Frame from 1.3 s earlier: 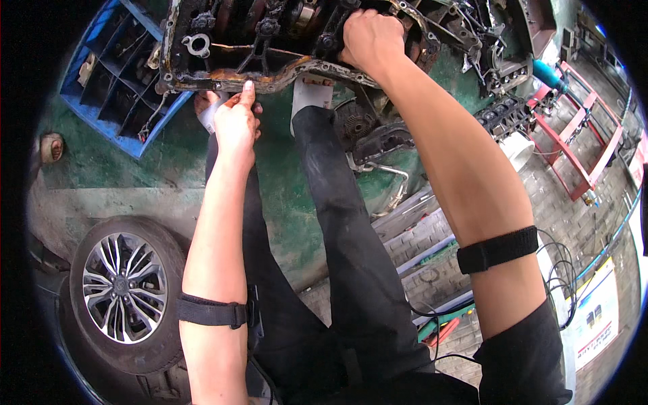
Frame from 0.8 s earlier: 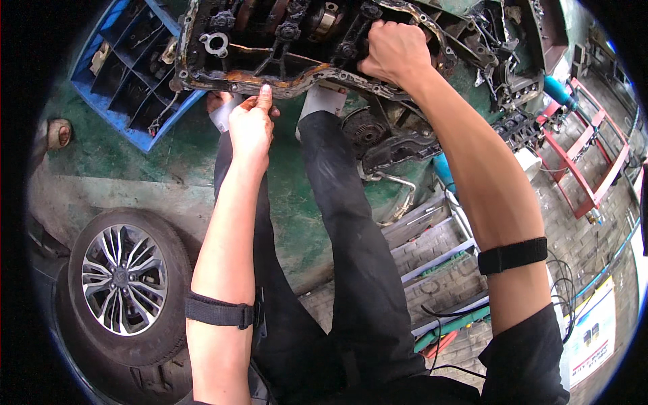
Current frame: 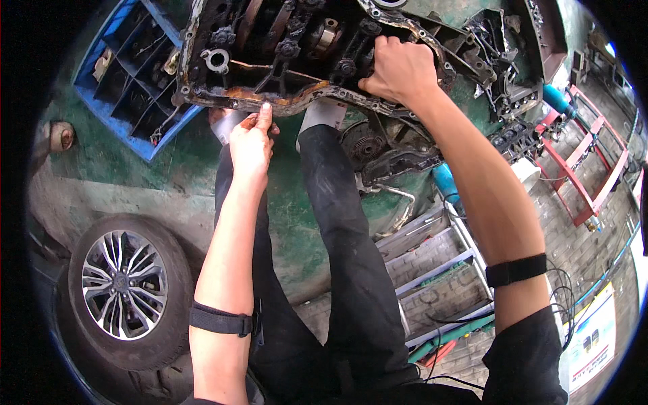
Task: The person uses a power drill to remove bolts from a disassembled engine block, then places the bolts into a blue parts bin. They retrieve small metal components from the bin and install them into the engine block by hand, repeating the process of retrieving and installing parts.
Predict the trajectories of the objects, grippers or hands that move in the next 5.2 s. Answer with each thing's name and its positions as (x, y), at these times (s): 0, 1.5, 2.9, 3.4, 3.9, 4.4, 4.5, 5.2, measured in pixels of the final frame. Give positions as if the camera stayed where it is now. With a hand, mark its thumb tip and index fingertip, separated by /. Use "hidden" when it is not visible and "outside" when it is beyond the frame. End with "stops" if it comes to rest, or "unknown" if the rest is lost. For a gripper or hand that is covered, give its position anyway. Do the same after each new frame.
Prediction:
oily connecting rod cap: hidden (358, 376) outside outside outside (355, 357) (400, 342) (251, 215)
left hand: (267, 102)/(272, 122) (237, 275)/(465, 199) (108, 390)/outside (100, 385)/outside unknown
right hand: (367, 78)/(388, 52) (431, 366)/(466, 388) (395, 380)/(428, 401) outside outside (368, 346)/(401, 292) (356, 349)/(399, 270) (255, 241)/(253, 193)

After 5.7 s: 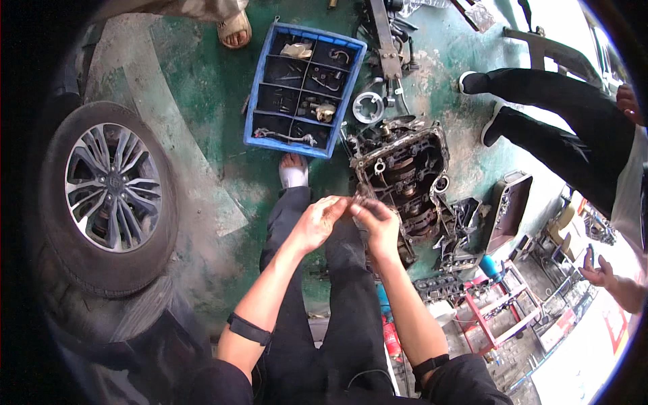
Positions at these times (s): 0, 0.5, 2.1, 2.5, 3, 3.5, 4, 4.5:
oily connecting rod cap: (351, 207) (350, 200) (383, 244) (403, 250) (395, 245) (391, 240) (393, 235) (396, 235)
left hand: (345, 205)/(348, 203) (342, 209)/(345, 192) (377, 254)/(374, 245) (400, 260)/(396, 250) (390, 254)/(386, 243) (387, 249)/(385, 238) stops
right hand: (353, 209)/(354, 202) (357, 198)/(356, 191) (395, 243)/(389, 235) (415, 248)/(407, 241) (404, 245)/(395, 247) (398, 240)/(392, 242) (399, 237)/(394, 236) (403, 236)/(396, 238)

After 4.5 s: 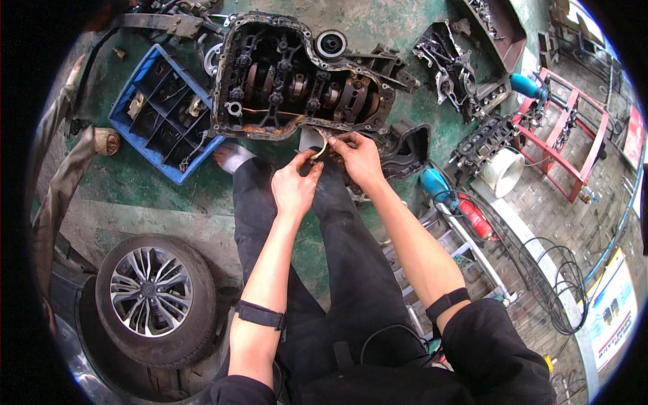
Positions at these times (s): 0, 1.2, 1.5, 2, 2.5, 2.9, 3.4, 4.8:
oily connecting rod cap: (322, 146) (329, 149) (283, 138) (133, 200) (117, 379) outside outside (323, 190)
left hand: (320, 165)/(311, 154) (329, 156)/(327, 148) (286, 152)/(283, 139) (154, 199)/(143, 204) (122, 381)/(111, 373) outside outside (324, 200)/(326, 195)
right hand: (332, 140)/(333, 145) (325, 140)/(338, 138) (287, 139)/(302, 133) (200, 246)/(205, 217) outside outside/(447, 394) (504, 371)/(517, 359) (344, 91)/(351, 82)

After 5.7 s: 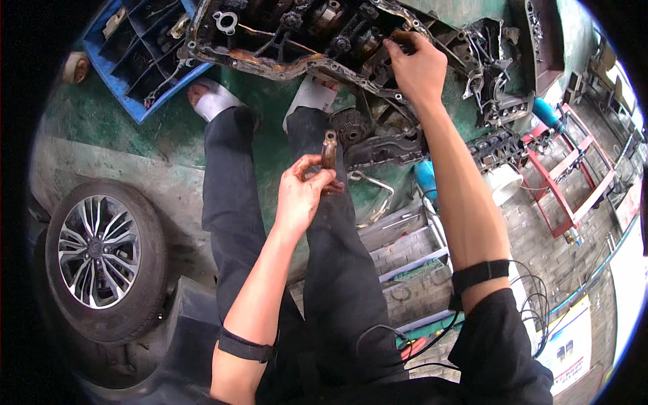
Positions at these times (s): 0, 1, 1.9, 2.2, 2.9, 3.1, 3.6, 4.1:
oily connecting rod cap: (329, 153) (359, 121) (377, 54) (374, 51) (371, 51) (371, 49) (376, 48) (377, 44)
left hand: (331, 172)/(331, 164) (354, 146)/(348, 136) (373, 64)/(367, 56) (371, 62)/(363, 54) (372, 69)/(358, 58) (376, 69)/(364, 60) (371, 64)/(365, 50) (374, 71)/(369, 64)
right hand: (389, 40)/(396, 33) (372, 124)/(378, 112) (387, 40)/(396, 42) (379, 34)/(390, 36) (376, 36)/(387, 35) (381, 40)/(391, 38) (378, 44)/(393, 29) (380, 41)/(391, 32)

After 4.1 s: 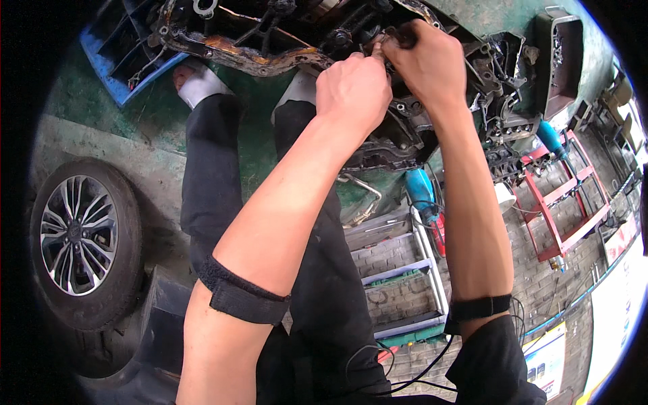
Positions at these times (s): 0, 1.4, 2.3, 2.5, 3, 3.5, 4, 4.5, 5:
oily connecting rod cap: (386, 43) (374, 45) (302, 148) (298, 142) hidden hidden hidden hidden hidden
long steel bolts: hidden (333, 109) (286, 124) (243, 121) (178, 122) (147, 113) (147, 107) (146, 95) (91, 45)
left hand: (377, 74)/(372, 65) (334, 91)/(343, 102) (269, 111)/(291, 111) (281, 123)/(292, 125) (176, 115)/(188, 122) (138, 125)/(153, 108) (139, 118)/(155, 98) (138, 106)/(152, 95) (101, 29)/(102, 41)
right hand: (390, 39)/(404, 31) (363, 57)/(398, 52) (290, 145)/(300, 134) (282, 158)/(292, 150) (116, 30)/(125, 24) unknown

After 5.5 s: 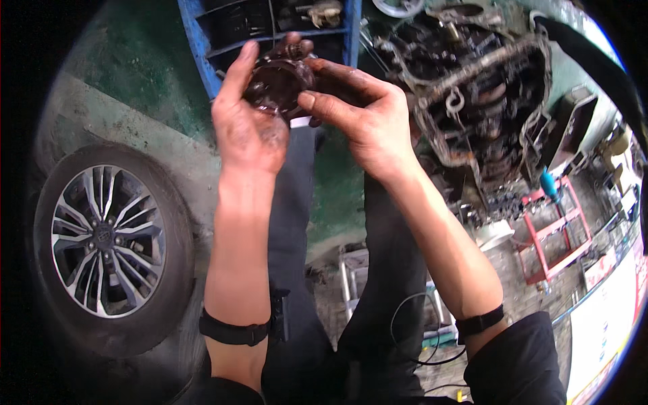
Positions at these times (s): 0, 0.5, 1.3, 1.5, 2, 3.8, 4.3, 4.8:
dark connecting rod cap: (281, 85) (326, 223) (418, 271) (400, 258) (450, 278) (494, 266) (495, 156) (492, 155)
long steel bolts: (218, 65) (219, 182) (283, 204) (296, 207) (413, 238) (444, 195) (374, 198) (378, 200)
left hand: (243, 48)/(285, 40) (237, 130)/(268, 120) (310, 164)/(329, 157) (332, 160)/(352, 157) (403, 198)/(412, 171) (473, 182)/(463, 178) (394, 184)/(391, 184) (398, 189)/(394, 191)
right hand: (304, 103)/(309, 73) (358, 206)/(361, 183) (388, 217)/(408, 198) (410, 228)/(427, 213) (449, 250)/(461, 240) (451, 239)/(442, 224) (480, 128)/(477, 127) (472, 122)/(475, 132)

